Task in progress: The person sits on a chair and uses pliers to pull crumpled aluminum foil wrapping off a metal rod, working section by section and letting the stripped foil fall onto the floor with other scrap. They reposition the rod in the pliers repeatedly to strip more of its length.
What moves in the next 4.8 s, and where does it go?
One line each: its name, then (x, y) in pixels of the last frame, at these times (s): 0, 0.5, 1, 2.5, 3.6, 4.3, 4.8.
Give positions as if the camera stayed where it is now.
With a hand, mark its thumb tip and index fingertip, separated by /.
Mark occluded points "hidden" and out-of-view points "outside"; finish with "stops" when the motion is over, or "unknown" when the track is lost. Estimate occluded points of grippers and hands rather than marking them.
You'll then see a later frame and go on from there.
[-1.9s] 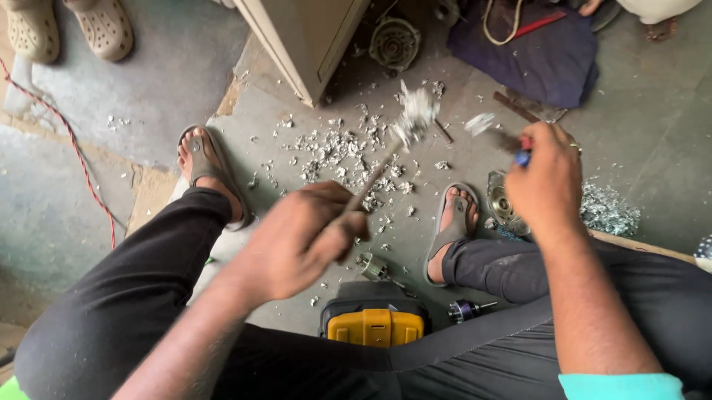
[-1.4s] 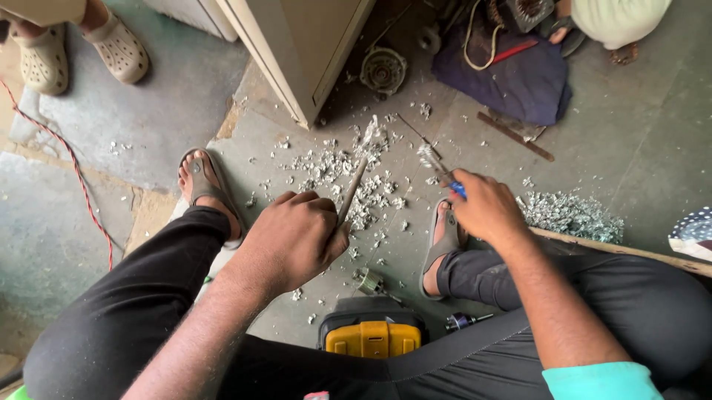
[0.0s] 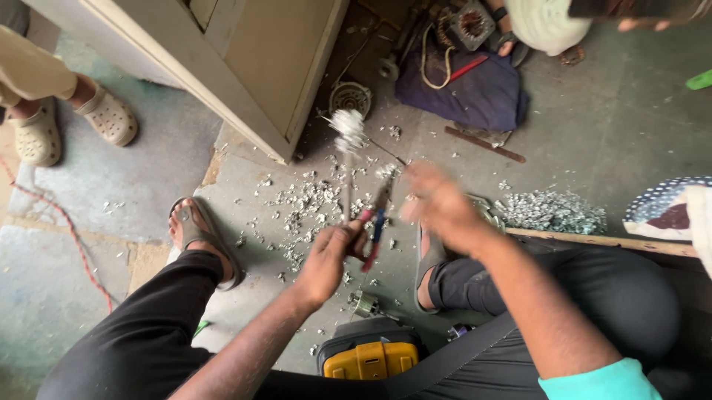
metal rod with crumpled foil: (348, 167) (332, 168) (310, 157) (310, 159) (363, 251) (319, 201) (327, 200)
red and blue handled pliers: (376, 217) (359, 218) (334, 212) (363, 217) (385, 297) (400, 250) (380, 277)
black smartphone in brown case: (634, 7) (640, 37) (649, 142) hidden hidden hidden hidden
left hand: (351, 222)/(357, 252) (342, 217)/(343, 252) (310, 211)/(314, 236) (325, 233)/(334, 266) (352, 319)/(365, 336) (338, 260)/(352, 294) (343, 256)/(353, 283)
right hand: (404, 207)/(413, 157) (585, 47)/(622, 25) (601, 179)/(606, 157) (372, 241)/(347, 217) (406, 319)/(383, 298) (417, 294)/(418, 278) (401, 310)/(397, 299)

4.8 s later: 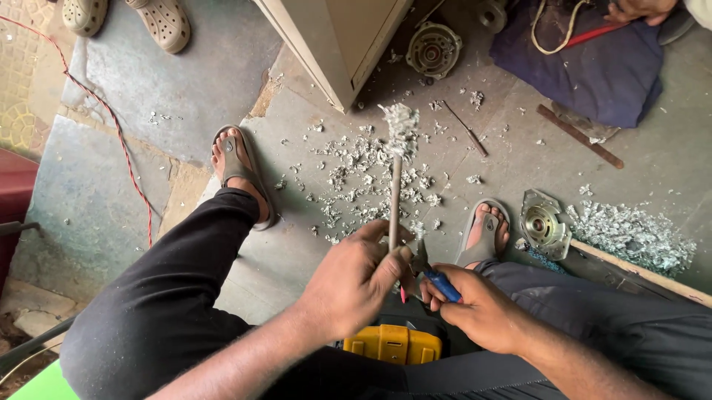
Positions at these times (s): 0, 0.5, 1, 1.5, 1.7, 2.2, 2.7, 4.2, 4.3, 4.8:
metal rod with crumpled foil: (397, 183) (394, 197) (378, 189) (330, 128) (396, 160) (409, 144) (454, 165) (463, 202) (468, 201) (440, 198)
red and blue handled pliers: (426, 270) (432, 268) (433, 264) (420, 277) (423, 269) (435, 256) (494, 205) (467, 239) (472, 239) (447, 237)
left hand: (403, 255)/(404, 284) (384, 227)/(431, 241) (369, 217)/(396, 269) (357, 210)/(377, 250) (392, 252)/(384, 278) (391, 245)/(378, 233) (409, 260)/(396, 234) (432, 296)/(412, 283) (436, 292)/(422, 277) (427, 236)/(435, 259)
right hand: (442, 312)/(441, 300) (434, 303)/(434, 299) (441, 304)/(443, 295) (440, 306)/(435, 303) (441, 300)/(435, 294) (450, 284)/(430, 270) (484, 252)/(472, 228) (454, 261)/(443, 244) (459, 258)/(449, 240) (439, 270)/(432, 229)

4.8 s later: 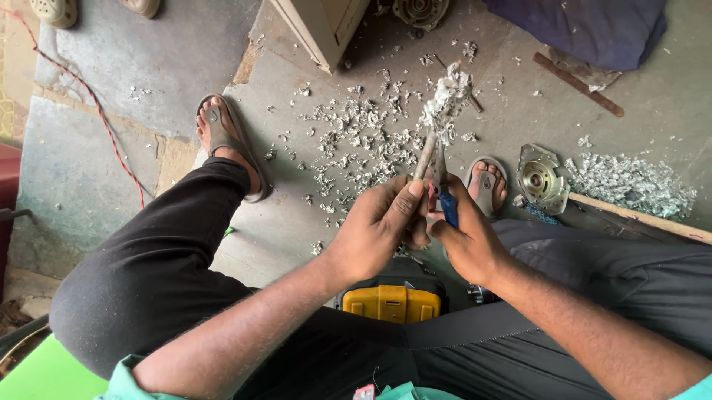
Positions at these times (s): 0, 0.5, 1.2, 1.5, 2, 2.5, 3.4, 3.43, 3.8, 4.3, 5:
metal rod with crumpled foil: (431, 144) (435, 140) (447, 149) (446, 147) (436, 133) (449, 138) (471, 146) (469, 144) (403, 93) (401, 99) (424, 123)
red and blue handled pliers: (442, 191) (450, 193) (459, 200) (464, 182) (489, 145) (406, 225) (500, 152) (496, 153) (474, 147) (477, 156) (457, 169)
left hand: (419, 184)/(429, 210) (423, 186)/(425, 198) (432, 193)/(417, 206) (432, 195)/(428, 221) (397, 185)/(412, 211) (362, 164)/(373, 123) (442, 208)/(431, 208) (437, 203)/(427, 205) (383, 161)/(387, 167) (390, 170)/(394, 165) (408, 186)/(399, 175)
right hand: (434, 225)/(426, 184) (440, 224)/(434, 171) (438, 228)/(433, 193) (443, 188)/(456, 177) (494, 147)/(498, 128) (396, 255)/(404, 242) (472, 160)/(484, 154) (473, 163)/(487, 154) (460, 166)/(466, 143) (462, 187)/(450, 157) (458, 204)/(438, 159)

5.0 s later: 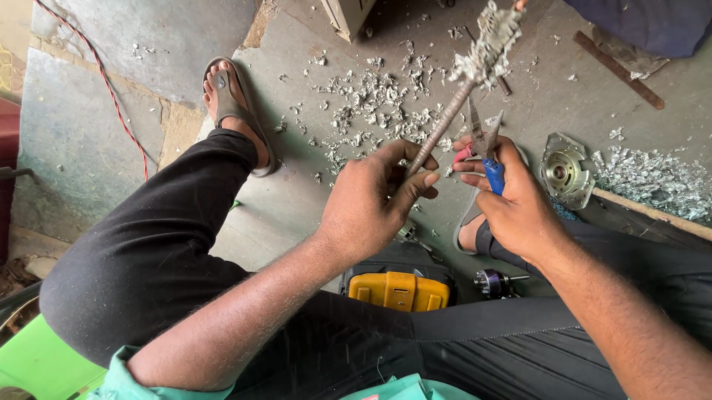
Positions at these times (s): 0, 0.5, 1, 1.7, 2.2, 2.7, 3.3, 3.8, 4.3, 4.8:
metal rod with crumpled foil: (456, 106) (471, 138) (452, 157) (453, 103) (379, 92) (379, 92) (464, 70) (447, 57) (399, 118) (405, 157)
red and blue handled pliers: (485, 158) (485, 160) (474, 175) (539, 117) (513, 141) (603, 142) (574, 172) (573, 138) (502, 141) (517, 173)
left hand: (435, 175)/(425, 161) (457, 212)/(442, 193) (471, 234)/(457, 239) (381, 147)/(424, 164) (412, 200)/(409, 182) (387, 163)/(375, 141) (443, 79)/(443, 67) (462, 51)/(444, 56) (407, 99)/(402, 93) (292, 45)/(309, 17)
right hand: (482, 195)/(465, 145) (478, 209)/(462, 163) (456, 188)/(456, 184) (520, 114)/(545, 117) (490, 144)/(514, 143) (598, 148)/(597, 116) (593, 192)/(575, 138) (591, 166)/(576, 98) (467, 161)/(458, 131) (474, 190)/(477, 160)

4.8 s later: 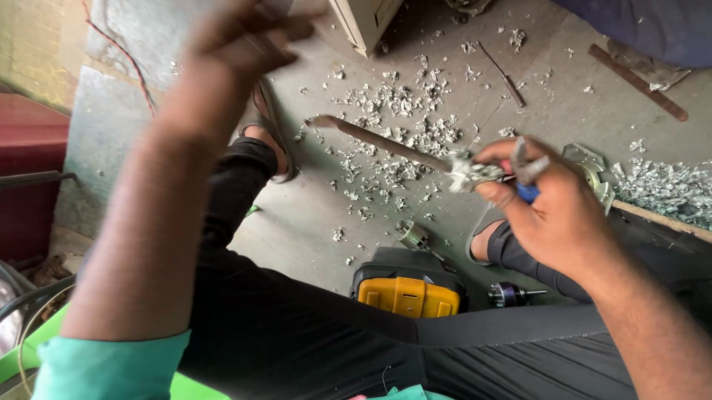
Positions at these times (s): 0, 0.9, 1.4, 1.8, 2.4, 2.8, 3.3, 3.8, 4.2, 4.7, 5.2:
metal rod with crumpled foil: (406, 152) (378, 102) (367, 133) (372, 158) (386, 147) (387, 155) (383, 161) (401, 171) (307, 164) (395, 179) (374, 159)
red and blue handled pliers: (523, 176) (515, 164) (457, 202) (457, 227) (455, 226) (464, 225) (466, 222) (468, 214) (476, 214) (483, 202) (495, 203)
left hand: (306, 52)/(322, 28) (387, 150)/(394, 176) (380, 147)/(364, 205) (384, 152)/(374, 202) (397, 160)/(371, 207) (403, 172)/(356, 206) (410, 182)/(362, 194) (411, 186)/(401, 125) (431, 172)/(457, 134) (406, 191)/(397, 186) (404, 192)/(386, 170)
right hand: (480, 192)/(484, 163) (497, 201)/(470, 155) (459, 230)/(427, 197) (458, 240)/(429, 214) (457, 252)/(416, 228) (469, 247)/(439, 222) (463, 240)/(442, 228) (442, 231)/(459, 231) (454, 224)/(465, 230) (474, 201)/(492, 196) (469, 213)/(459, 187)

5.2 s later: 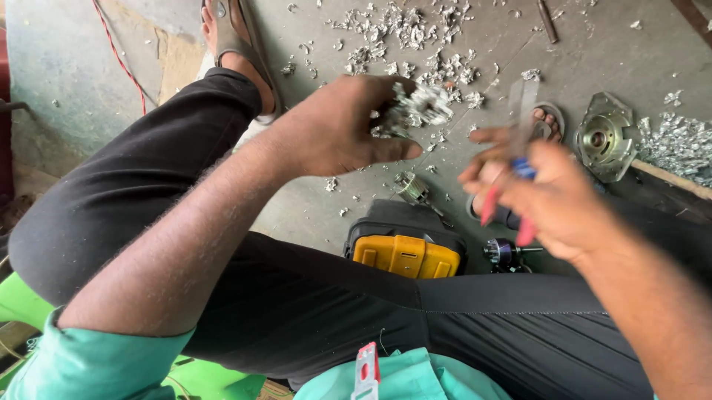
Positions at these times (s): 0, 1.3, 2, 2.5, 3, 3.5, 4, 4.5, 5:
metal rod with crumpled foil: (395, 117) (413, 101) (419, 107) (436, 119) (452, 111) (445, 96) (454, 129) (495, 122) (579, 56)
red and blue handled pliers: (517, 164) (546, 100) (548, 85) (555, 94) (586, 93) (530, 115) (515, 174) (526, 177) (636, 133)
left hand: (416, 150)/(395, 121) (444, 105)/(434, 87) (467, 113)/(450, 84) (483, 132)/(462, 95) (503, 136)/(462, 85) (470, 136)/(407, 136) (459, 154)/(437, 145) (502, 152)/(494, 152) (576, 93)/(540, 83)
right hand: (486, 175)/(476, 142) (542, 155)/(512, 111) (565, 107)/(551, 84) (593, 109)/(574, 103) (587, 117)/(600, 109) (532, 145)/(540, 125) (510, 274)/(509, 235) (514, 305)/(510, 254) (626, 237)/(574, 183)

